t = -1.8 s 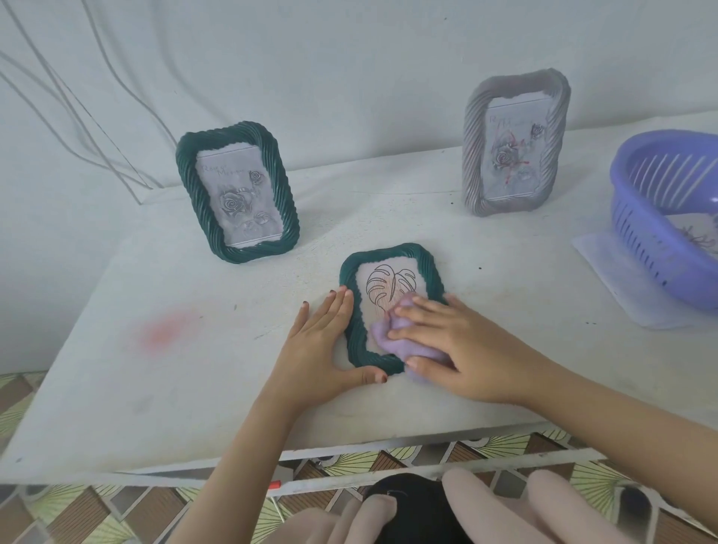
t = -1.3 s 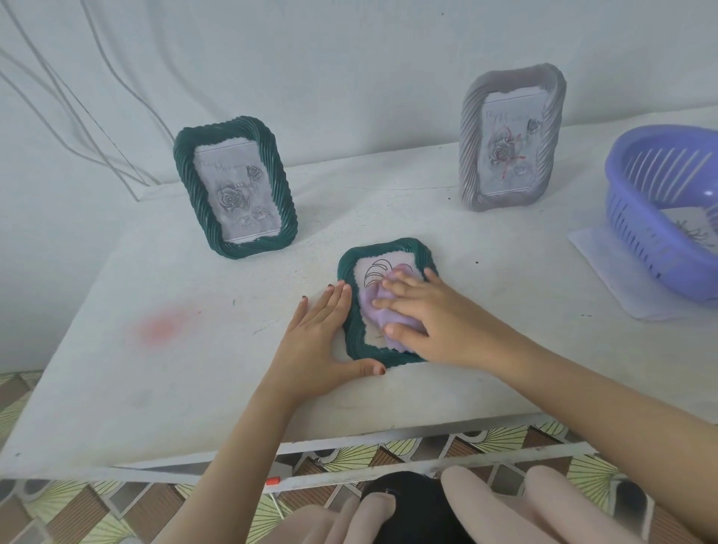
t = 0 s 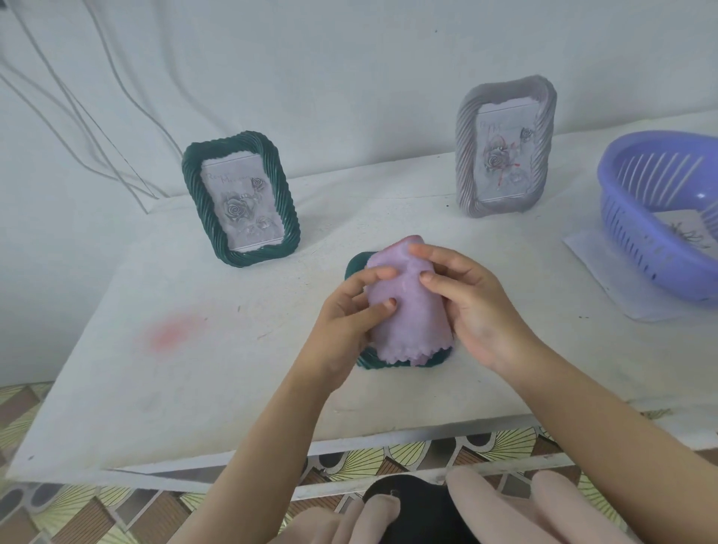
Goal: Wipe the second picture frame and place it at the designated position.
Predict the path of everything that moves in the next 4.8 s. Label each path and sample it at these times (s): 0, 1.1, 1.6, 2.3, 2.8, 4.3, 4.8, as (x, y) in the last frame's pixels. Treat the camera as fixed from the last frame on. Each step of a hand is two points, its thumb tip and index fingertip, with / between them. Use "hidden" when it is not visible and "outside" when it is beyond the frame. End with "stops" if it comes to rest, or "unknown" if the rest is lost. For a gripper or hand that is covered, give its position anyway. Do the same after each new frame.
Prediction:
green frame with leaf drawing: (365, 269) (415, 309) (407, 263) (384, 186) (378, 163) (380, 170) (380, 170)
purple cloth: (408, 303) (277, 326) stops
gray picture frame: (505, 146) (505, 146) (505, 146) (505, 146) (505, 146) (494, 179) (500, 214)
gray rose picture sheet: (505, 151) (505, 151) (505, 151) (505, 151) (505, 151) (493, 180) (496, 218)
left hand: (394, 302)/(400, 277) (362, 306)/(370, 283) (367, 283)/(363, 221) (348, 207)/(330, 131) (344, 187)/(332, 118) (445, 214)/(447, 150) (469, 197)/(437, 159)
right hand: (420, 276)/(410, 253) (447, 293)/(444, 254) (450, 253)/(462, 202) (418, 152)/(414, 111) (410, 128)/(404, 99) (540, 184)/(554, 135) (525, 210)/(563, 149)

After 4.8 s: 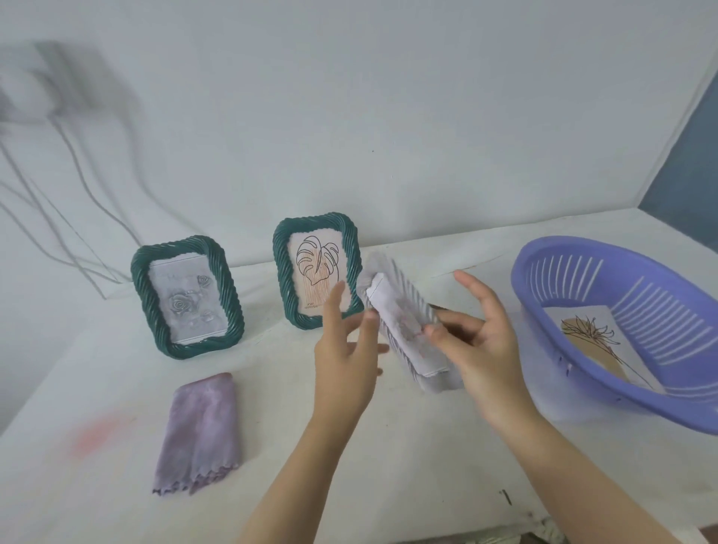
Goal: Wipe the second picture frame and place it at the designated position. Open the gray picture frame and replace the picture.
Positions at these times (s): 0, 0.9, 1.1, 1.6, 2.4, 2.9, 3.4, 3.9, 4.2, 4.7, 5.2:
gray picture frame: (409, 322) (359, 393) (358, 406) (358, 409) (356, 412) stops
brown cardboard backing: hidden (359, 394) (354, 407) (352, 411) (347, 413) (346, 411) (351, 410) (347, 416) stops
left hand: (374, 310)/(347, 275) (301, 364)/(320, 328) (297, 377)/(319, 353) (306, 378)/(304, 361) (352, 452)/(312, 353) (350, 449)/(316, 347) (357, 446)/(319, 342) (349, 458)/(327, 405) (334, 496)/(323, 463) (331, 493)/(327, 491) (346, 467)/(316, 404)
right hand: (423, 325)/(450, 272) (402, 380)/(409, 332) (395, 382)/(402, 334) (391, 385)/(397, 346) (358, 427)/(374, 345) (358, 424)/(372, 345) (358, 424)/(369, 339) (380, 476)/(376, 409) (400, 479)/(390, 448) (402, 473)/(391, 469) (383, 435)/(378, 391)

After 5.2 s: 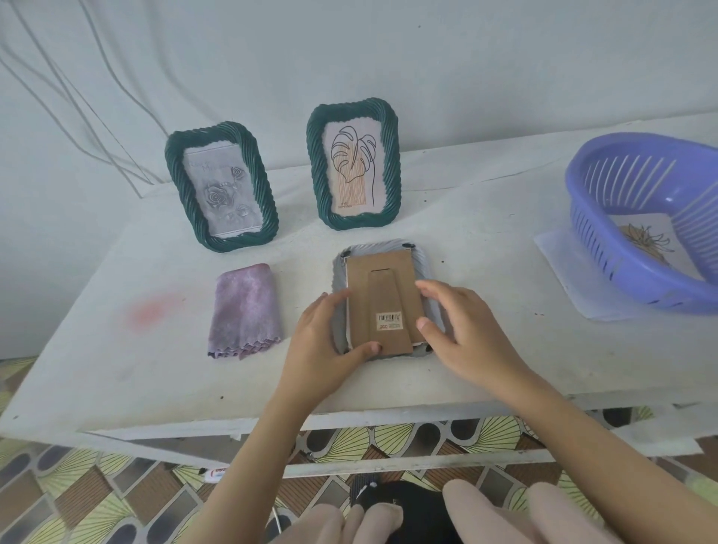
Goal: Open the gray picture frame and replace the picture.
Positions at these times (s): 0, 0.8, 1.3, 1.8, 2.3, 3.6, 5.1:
brown cardboard backing: (385, 302) (384, 300) (384, 294) (411, 263) (466, 225) (471, 230) (471, 230)
gray rose picture sheet: hidden hidden hidden (383, 301) (383, 301) (386, 289) (597, 270)
purple plastic basket: (653, 221) (653, 221) (653, 221) (653, 221) (653, 221) (653, 221) (710, 209)
left hand: (381, 343)/(353, 290) (385, 346)/(362, 276) (385, 347)/(366, 275) (370, 325)/(357, 279) (371, 326)/(368, 290) (372, 325)/(368, 287) (570, 285)/(572, 258)
right hand: (417, 318)/(414, 281) (416, 294)/(413, 262) (416, 290)/(408, 262) (449, 258)/(444, 250) (497, 222)/(491, 212) (413, 292)/(399, 281) outside/(701, 207)

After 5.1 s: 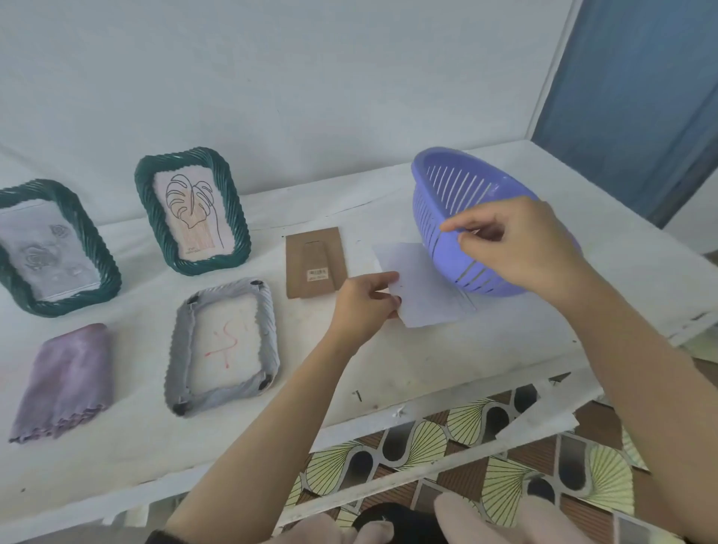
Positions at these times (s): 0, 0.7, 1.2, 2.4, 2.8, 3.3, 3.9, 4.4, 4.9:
tan flower picture sheet: (455, 253) (455, 253) (466, 256) (330, 243) (266, 292) (214, 331) (219, 339) stops
purple plastic basket: (485, 222) (478, 236) stops
left hand: (390, 302)/(393, 277) (390, 265)/(381, 236) (434, 269)/(422, 232) (335, 244)/(318, 248) (230, 285)/(234, 261) (188, 322)/(187, 304) (196, 339)/(192, 316) (166, 325)/(167, 306) (200, 347)/(195, 321)
right hand: (467, 235)/(441, 226) (446, 253)/(426, 251) (469, 288)/(478, 235) (347, 292)/(340, 256) (287, 287)/(281, 266) (247, 316)/(241, 300) (244, 324)/(245, 297) (248, 323)/(246, 303) (295, 286)/(326, 248)

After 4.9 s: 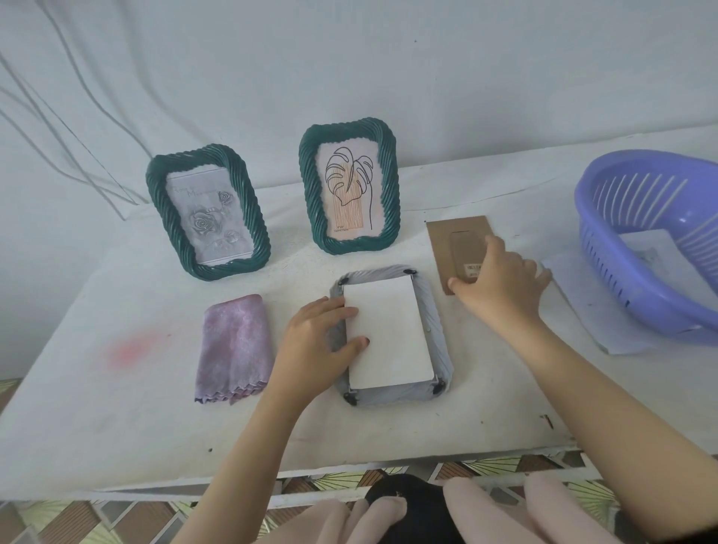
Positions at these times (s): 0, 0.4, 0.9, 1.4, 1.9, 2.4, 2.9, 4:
brown cardboard backing: (463, 254) (456, 255) (415, 284) (388, 316) (388, 326) (389, 331) stops
left hand: (363, 336)/(355, 307) (363, 335)/(356, 307) (336, 295)/(343, 282) (350, 316)/(340, 296) (353, 327)/(349, 298) (375, 333)/(358, 308) (372, 340)/(355, 300) (367, 345)/(351, 310)
right hand: (455, 281)/(491, 243) (474, 259)/(475, 233) (439, 288)/(441, 272) (407, 322)/(417, 297) (413, 325)/(416, 307) (413, 332)/(414, 311) (414, 336)/(409, 303) (417, 343)/(407, 303)

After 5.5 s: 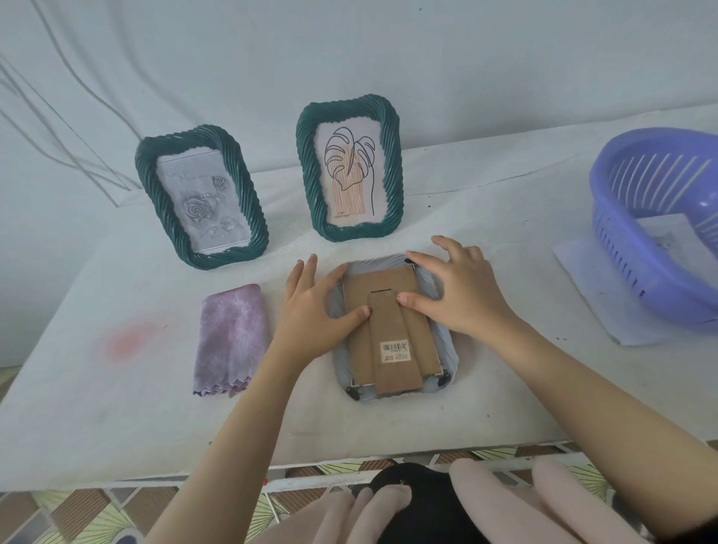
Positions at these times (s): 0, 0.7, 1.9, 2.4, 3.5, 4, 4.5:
gray picture frame: (390, 328) (391, 327) (391, 325) (388, 324) (335, 298) (374, 322) (373, 327)
left hand: (368, 305)/(346, 257) (370, 305)/(355, 270) (368, 396)/(388, 334) (360, 361)/(382, 325) (329, 264)/(344, 226) (322, 317)/(318, 297) (226, 341)/(197, 310)
right hand: (398, 293)/(407, 247) (399, 292)/(403, 255) (431, 375)/(399, 331) (431, 362)/(412, 338) (419, 291)/(409, 265) (415, 320)/(410, 284) (414, 327)/(406, 296)

